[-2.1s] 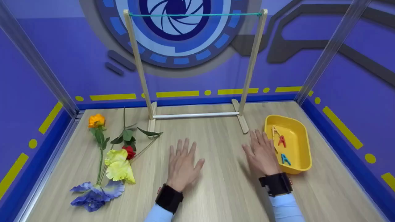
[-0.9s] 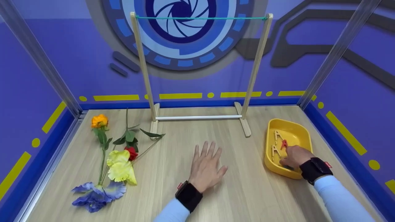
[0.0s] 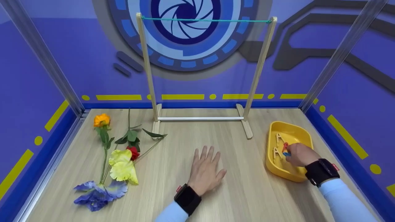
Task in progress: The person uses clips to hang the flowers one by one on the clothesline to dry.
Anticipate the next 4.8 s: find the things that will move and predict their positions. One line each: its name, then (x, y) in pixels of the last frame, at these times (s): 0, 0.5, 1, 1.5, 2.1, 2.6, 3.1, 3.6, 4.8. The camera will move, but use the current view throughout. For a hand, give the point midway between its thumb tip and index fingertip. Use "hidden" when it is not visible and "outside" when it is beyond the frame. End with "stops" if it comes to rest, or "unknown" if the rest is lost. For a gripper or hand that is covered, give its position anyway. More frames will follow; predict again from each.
blue clothespin: (286, 154) (255, 149) (226, 155) (213, 160) (211, 162) (213, 163) (213, 160) (213, 159) (222, 152)
left hand: (224, 163) (213, 161) (208, 159) (212, 163) (213, 164) (213, 163) (215, 163) (216, 163) (178, 152)
right hand: (289, 160) (257, 151) (230, 155) (219, 160) (216, 163) (217, 159) (216, 161) (218, 161) (227, 154)

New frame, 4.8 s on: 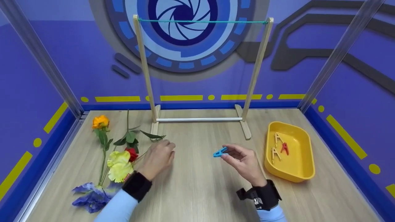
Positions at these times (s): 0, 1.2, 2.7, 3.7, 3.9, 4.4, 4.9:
blue clothespin: (220, 153) (223, 152) (227, 150) (231, 148) stops
yellow flower with stem: (123, 165) (121, 162) (214, 156) (225, 161) stops
left hand: (176, 153) (153, 155) (192, 159) (204, 161) (205, 161) (205, 161) (201, 158)
right hand: (225, 154) (228, 153) (232, 152) (236, 150) stops

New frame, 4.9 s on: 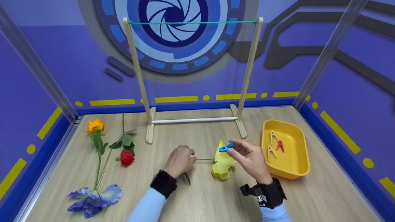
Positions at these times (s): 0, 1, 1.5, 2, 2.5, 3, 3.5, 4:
blue clothespin: (225, 147) (223, 149) (222, 149) (221, 149) (219, 148) (212, 128) (203, 95) (186, 62)
yellow flower with stem: (221, 162) (220, 167) (216, 180) (190, 198) (184, 184) (175, 169) (162, 147) (155, 125)
left hand: (197, 159) (187, 162) (186, 163) (185, 157) (189, 146) (184, 137) (173, 116) (165, 92)
right hand: (230, 149) (227, 151) (226, 151) (226, 151) (223, 149) (215, 129) (205, 97) (188, 63)

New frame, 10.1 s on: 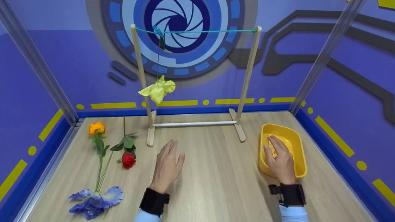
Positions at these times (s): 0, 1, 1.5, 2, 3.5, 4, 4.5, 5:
beige clothespin: (269, 155) (269, 155) (269, 155) (268, 154) (235, 156) (212, 165) (213, 165) (210, 157)
left hand: (182, 149) (199, 158) (219, 164) (226, 169) (207, 165) (208, 163) (211, 167) (208, 162)
right hand: (269, 144) (278, 148) (278, 151) (276, 158) (241, 159) (219, 166) (218, 165) (215, 158)

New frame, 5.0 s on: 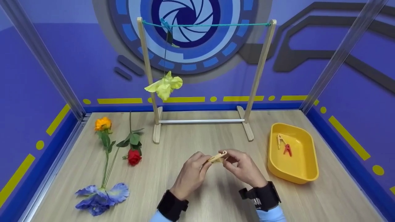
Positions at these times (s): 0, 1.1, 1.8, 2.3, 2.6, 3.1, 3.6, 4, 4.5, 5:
red rose with stem: (134, 147) (134, 147) (134, 147) (134, 147) (134, 147) (134, 147) (134, 147) (138, 150) (139, 149) (142, 151)
left hand: (215, 163) (218, 163) (214, 167) (214, 165) (206, 160) (171, 140) (140, 136) (137, 145) (136, 142) (137, 140)

